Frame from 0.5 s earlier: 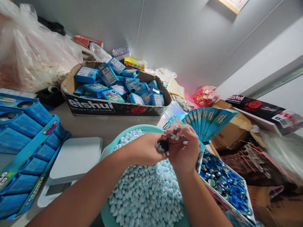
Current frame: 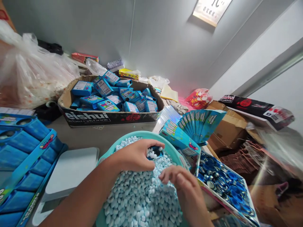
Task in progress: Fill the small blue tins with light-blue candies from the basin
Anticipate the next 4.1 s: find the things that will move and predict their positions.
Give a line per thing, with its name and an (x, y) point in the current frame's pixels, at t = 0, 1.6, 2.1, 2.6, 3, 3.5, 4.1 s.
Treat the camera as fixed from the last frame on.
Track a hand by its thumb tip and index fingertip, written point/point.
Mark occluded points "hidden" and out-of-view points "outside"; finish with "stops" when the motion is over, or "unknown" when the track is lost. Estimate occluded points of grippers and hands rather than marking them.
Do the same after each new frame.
small blue candy tin: (155, 152) (150, 155) (152, 157) (153, 157) (153, 157) (153, 158) (60, 158)
left hand: (150, 165)/(165, 147) (146, 167)/(160, 153) (147, 167)/(157, 157) unknown
right hand: (177, 174)/(171, 183) (159, 153)/(156, 157) (164, 153)/(148, 150) (165, 157)/(150, 155) (167, 158)/(155, 158) (168, 152)/(164, 142) (144, 196)/(141, 168)

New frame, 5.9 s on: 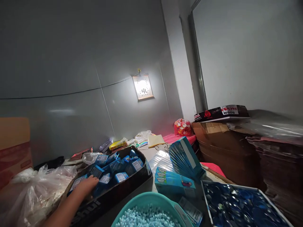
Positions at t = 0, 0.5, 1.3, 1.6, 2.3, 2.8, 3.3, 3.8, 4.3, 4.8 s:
small blue candy tin: (95, 175) (105, 201) (140, 210) outside (143, 211) (139, 223) (139, 223) (138, 225) stops
handful of light-blue candies: hidden hidden hidden hidden hidden hidden hidden outside (143, 202) (139, 197)
left hand: (92, 201)/(99, 189) (97, 195)/(96, 184) (136, 216)/(119, 191) outside/(135, 198) (147, 206)/(143, 183) (148, 208)/(151, 195) (146, 211)/(151, 196) (142, 221)/(151, 202) (143, 220)/(152, 209) (144, 220)/(150, 213)

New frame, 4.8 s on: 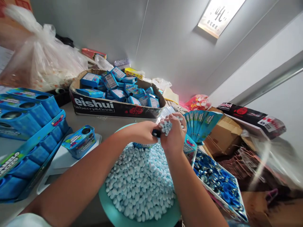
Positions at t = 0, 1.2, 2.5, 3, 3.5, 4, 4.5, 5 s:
handful of light-blue candies: (165, 126) (167, 131) (167, 129) (165, 131) (171, 129) hidden hidden hidden
left hand: (156, 141)/(161, 139) (158, 143)/(162, 142) (161, 143)/(162, 139) (159, 144)/(162, 139) (158, 137)/(158, 139) (157, 134)/(156, 134) (155, 132)/(156, 135) (159, 135)/(166, 128)
right hand: (170, 114)/(173, 116) (173, 117)/(173, 120) (174, 116)/(170, 121) (171, 115)/(169, 119) (185, 116)/(170, 115) (176, 115)/(161, 115) (161, 125)/(157, 121) (163, 122)/(163, 115)

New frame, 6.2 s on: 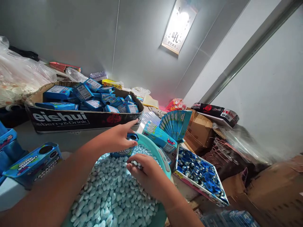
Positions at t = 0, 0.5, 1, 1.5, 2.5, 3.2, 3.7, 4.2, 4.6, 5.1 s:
handful of light-blue candies: (136, 165) (143, 126) (136, 129) (137, 128) (141, 130) (140, 131) (139, 131) (137, 134) (140, 139) hidden
left hand: (139, 143)/(138, 119) (136, 145)/(143, 138) (136, 144)/(137, 141) (136, 145)/(136, 143) (136, 148)/(140, 144) (128, 151)/(134, 145) (132, 140)/(135, 140) (134, 139)/(139, 140) (137, 139)/(137, 141) (136, 128)/(135, 135)
right hand: (128, 166)/(125, 169) (144, 116)/(142, 118) (140, 115)/(138, 118) (139, 119)/(137, 121) (142, 121)/(140, 124) (140, 123)/(138, 125) (141, 122)/(139, 125) (142, 121)/(137, 129) (145, 119)/(137, 126) (163, 121)/(141, 111)

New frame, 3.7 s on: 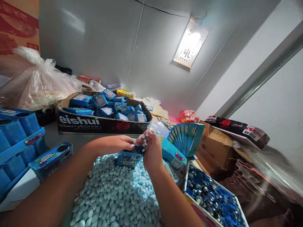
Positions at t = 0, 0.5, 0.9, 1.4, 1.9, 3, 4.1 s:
small blue candy tin: (129, 158) (129, 158) (129, 157) (133, 154) (134, 154) (135, 154) (86, 132)
handful of light-blue candies: (145, 140) (143, 143) (145, 148) hidden hidden hidden hidden
left hand: (137, 149)/(140, 149) (140, 147)/(145, 149) (142, 149)/(143, 150) (142, 137)/(141, 144) (145, 156)/(148, 151) (140, 159)/(146, 138) (88, 134)/(98, 117)
right hand: (148, 132)/(145, 134) (149, 130)/(143, 138) (152, 128)/(143, 135) (169, 133)/(148, 120) (160, 128)/(154, 128) (154, 129)/(150, 131) (122, 169)/(122, 164)

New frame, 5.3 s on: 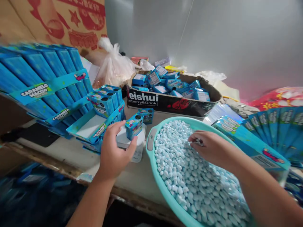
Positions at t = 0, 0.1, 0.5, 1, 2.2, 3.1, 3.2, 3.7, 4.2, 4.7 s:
small blue candy tin: (134, 127) (132, 126) (194, 107) (193, 124) (198, 134) (195, 132) (197, 133) (178, 114) (129, 127) (131, 129)
handful of light-blue candies: hidden hidden hidden (220, 143) (224, 116) hidden hidden hidden hidden hidden
left hand: (133, 137)/(123, 122) (138, 131)/(129, 117) (198, 114)/(188, 95) (199, 131)/(195, 116) (203, 141)/(204, 127) (203, 139)/(202, 124) (202, 139)/(203, 126) (185, 120)/(173, 105) (129, 126)/(127, 114) (149, 115)/(149, 102)
right hand: (192, 142)/(188, 143) (191, 140)/(187, 141) (184, 152)/(185, 149) (216, 130)/(214, 143) (236, 105)/(229, 113) (248, 98)/(221, 110) (242, 99)/(209, 103) (223, 108)/(200, 105) (177, 146)/(172, 145) (181, 158)/(175, 143)

